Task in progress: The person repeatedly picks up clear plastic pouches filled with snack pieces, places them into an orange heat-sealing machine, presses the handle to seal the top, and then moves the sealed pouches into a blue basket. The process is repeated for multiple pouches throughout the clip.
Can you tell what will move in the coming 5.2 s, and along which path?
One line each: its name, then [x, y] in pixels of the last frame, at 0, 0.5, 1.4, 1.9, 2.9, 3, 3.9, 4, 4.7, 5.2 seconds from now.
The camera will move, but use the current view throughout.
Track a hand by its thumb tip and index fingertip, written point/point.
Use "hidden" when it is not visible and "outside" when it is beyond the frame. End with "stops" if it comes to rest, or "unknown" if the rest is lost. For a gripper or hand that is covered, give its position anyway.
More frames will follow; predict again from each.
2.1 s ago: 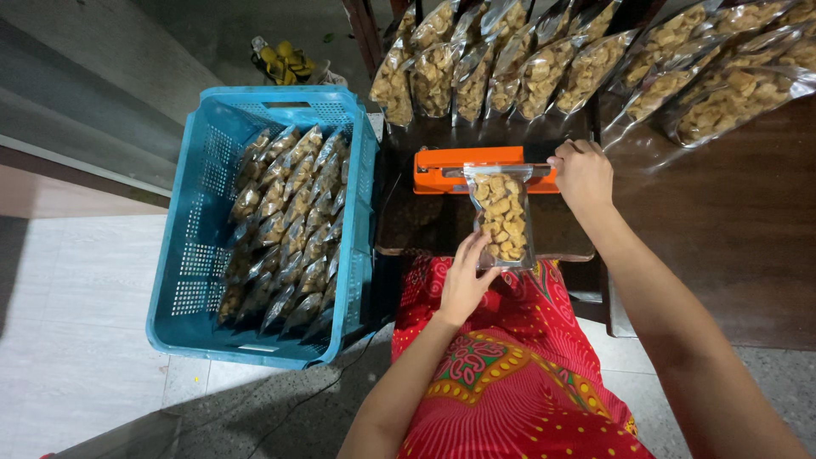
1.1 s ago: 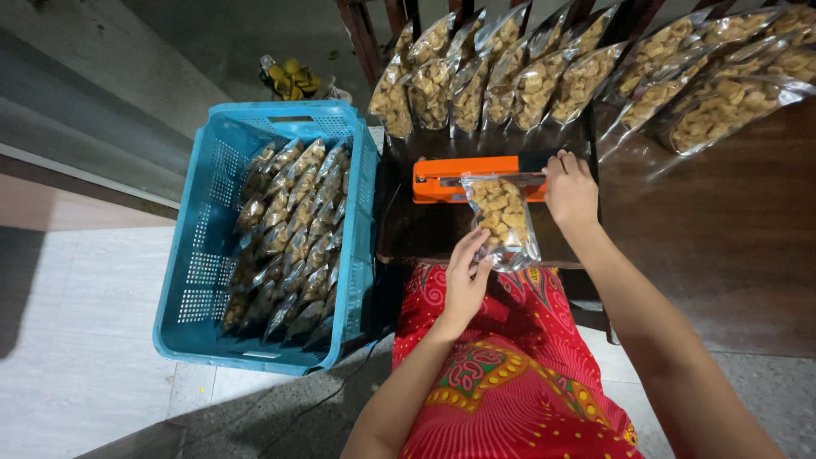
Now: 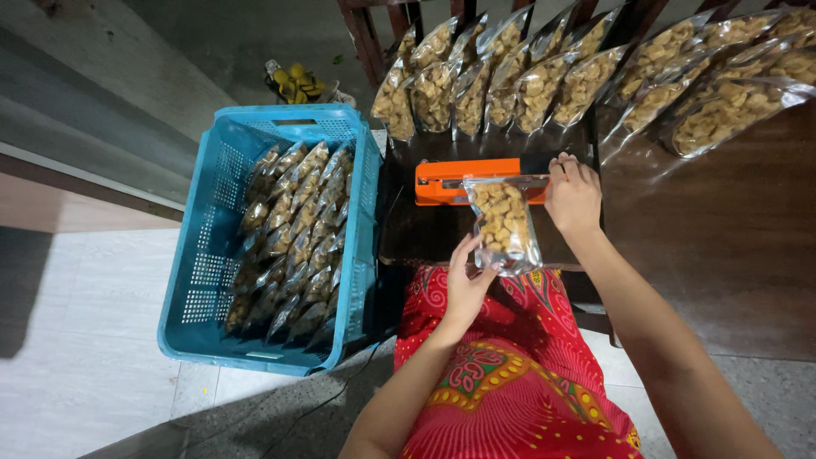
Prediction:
left hand: [496, 267]/[481, 239] [492, 277]/[475, 244] [487, 281]/[469, 249] [487, 278]/[476, 254] [484, 276]/[462, 246] [484, 278]/[460, 245] [489, 270]/[462, 231] [490, 267]/[464, 229] [493, 266]/[474, 229] [492, 274]/[484, 239]
right hand: [554, 182]/[555, 162] [555, 181]/[553, 163] [558, 178]/[555, 163] [555, 182]/[553, 166] [556, 198]/[557, 161] [556, 200]/[554, 164] [554, 205]/[552, 161] [554, 205]/[551, 161] [555, 202]/[559, 163] [551, 177]/[555, 164]

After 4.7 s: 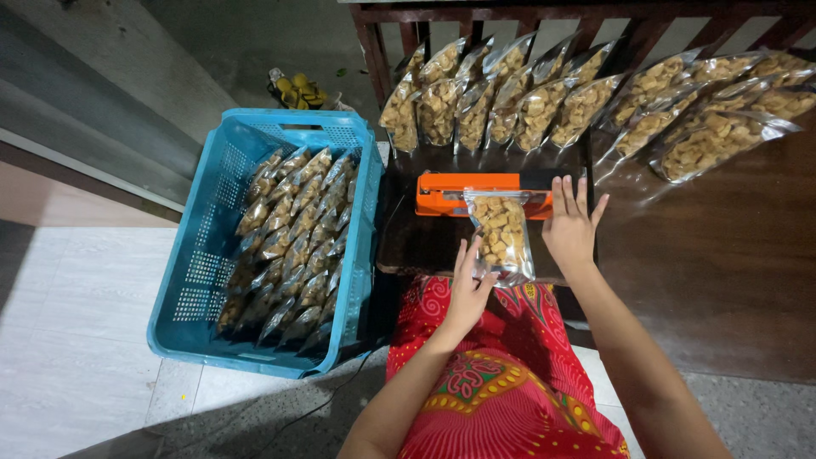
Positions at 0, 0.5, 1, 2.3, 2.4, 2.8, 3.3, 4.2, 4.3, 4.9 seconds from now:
orange heat sealer: [485, 195] [484, 194] [486, 195] [492, 200] [492, 200] [492, 200] [492, 200] [512, 188] [507, 186] [500, 185]
clear snack pouch: [500, 235] [500, 237] [501, 237] [357, 272] [321, 278] [264, 323] [268, 351] [297, 319] stops
left hand: [493, 276]/[476, 239] [491, 285]/[485, 249] [488, 284]/[483, 246] [401, 332]/[359, 299] [370, 331]/[324, 305] [315, 353]/[271, 345] [319, 366]/[298, 354] [573, 215]/[559, 227] [587, 200]/[581, 208] [587, 213]/[600, 184]
right hand: [554, 217]/[559, 180] [552, 192]/[555, 180] [553, 188]/[557, 173] [388, 291]/[388, 251] [354, 292]/[350, 252] [296, 325]/[276, 292] [312, 344]/[290, 327] [637, 213]/[631, 207] [684, 208]/[675, 180] [766, 122]/[778, 106]

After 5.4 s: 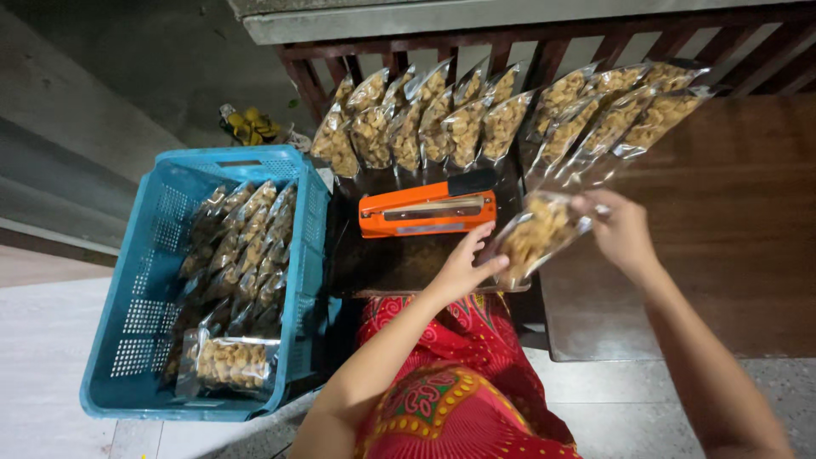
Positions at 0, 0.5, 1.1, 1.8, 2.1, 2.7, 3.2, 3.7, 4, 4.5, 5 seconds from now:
orange heat sealer: [427, 210] [427, 210] [422, 224] stops
clear snack pouch: [535, 237] [456, 288] [435, 265] [431, 269] [430, 268] [427, 266] stops
left hand: [505, 262]/[491, 224] [450, 288]/[450, 278] [433, 259]/[438, 257] [429, 262]/[434, 257] [427, 260]/[431, 258] [447, 312]/[405, 258] [424, 296]/[408, 267] [422, 287]/[410, 269] [423, 294]/[415, 280] [423, 295]/[415, 279] [424, 312]/[414, 284]
right hand: [579, 207]/[578, 201] [494, 207]/[499, 194] [491, 190]/[496, 190] [492, 199]/[497, 201] [492, 200]/[497, 199] [493, 201]/[491, 195] [471, 212]/[485, 192] [471, 212]/[487, 192] [471, 212]/[488, 192] [471, 212]/[488, 192] [469, 212]/[488, 201]

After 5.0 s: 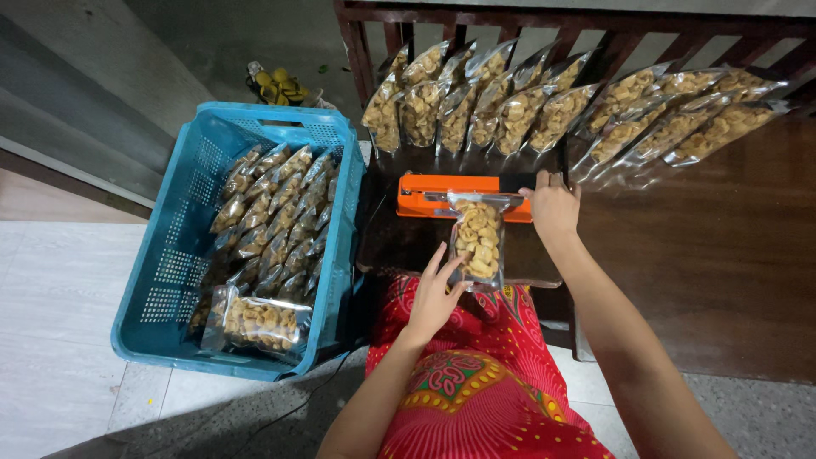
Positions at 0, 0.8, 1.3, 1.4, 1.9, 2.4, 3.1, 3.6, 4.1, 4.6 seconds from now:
left hand: [468, 284]/[462, 255] [464, 292]/[443, 250] [465, 292]/[448, 253] [466, 291]/[448, 251] [469, 283]/[451, 244] [471, 275]/[450, 235] [469, 288]/[448, 243] [490, 264]/[462, 222] [485, 270]/[448, 230] [484, 255]/[450, 224]
right hand: [522, 190]/[544, 181] [524, 191]/[538, 184] [526, 191]/[537, 184] [525, 190]/[535, 185] [528, 213]/[534, 184] [532, 224]/[537, 191] [535, 220]/[535, 192] [534, 221]/[535, 194] stops

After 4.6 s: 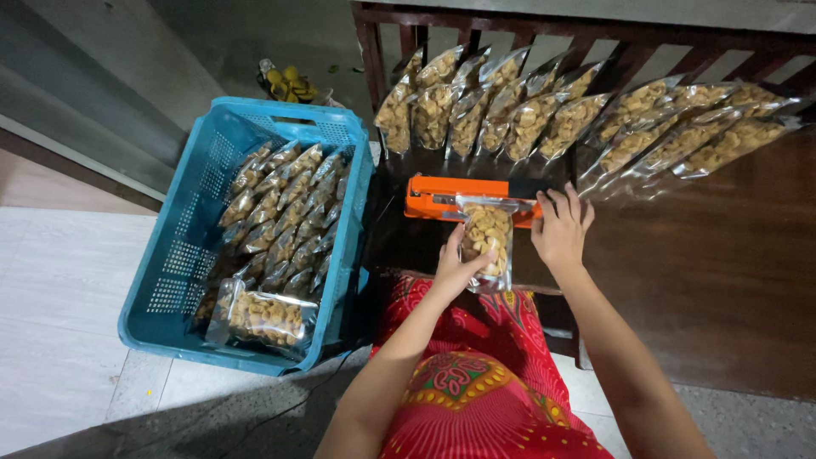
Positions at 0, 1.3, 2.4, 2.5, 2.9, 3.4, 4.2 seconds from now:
clear snack pouch: [487, 241] [487, 243] [379, 270] [344, 263] [249, 286] [248, 301] [282, 278]
left hand: [492, 256]/[459, 225] [489, 266]/[468, 237] [407, 313]/[356, 278] [378, 306]/[324, 279] [292, 307]/[252, 298] [310, 313]/[268, 300] [390, 258]/[381, 234]
right hand: [539, 219]/[540, 194] [553, 205]/[548, 190] [411, 298]/[418, 259] [381, 289]/[387, 246] [275, 285]/[265, 248] [286, 292]/[269, 277] [569, 236]/[570, 227]

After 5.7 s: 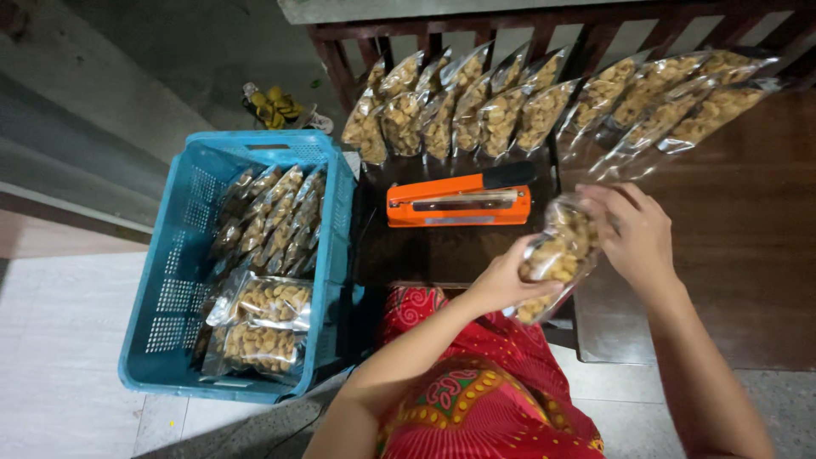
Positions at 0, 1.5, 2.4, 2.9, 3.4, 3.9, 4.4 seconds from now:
clear snack pouch: [557, 259] [463, 249] stops
left hand: [556, 291]/[540, 238] [464, 246]/[462, 245] [471, 293]/[445, 247] [463, 293]/[443, 256] [463, 280]/[438, 244] [462, 284]/[436, 246] [463, 288]/[438, 250]
right hand: [590, 205]/[585, 193] [525, 180]/[530, 189] [518, 181]/[521, 178] [500, 195]/[513, 188] [510, 204]/[516, 181] [512, 197]/[516, 185] [512, 195]/[516, 183]

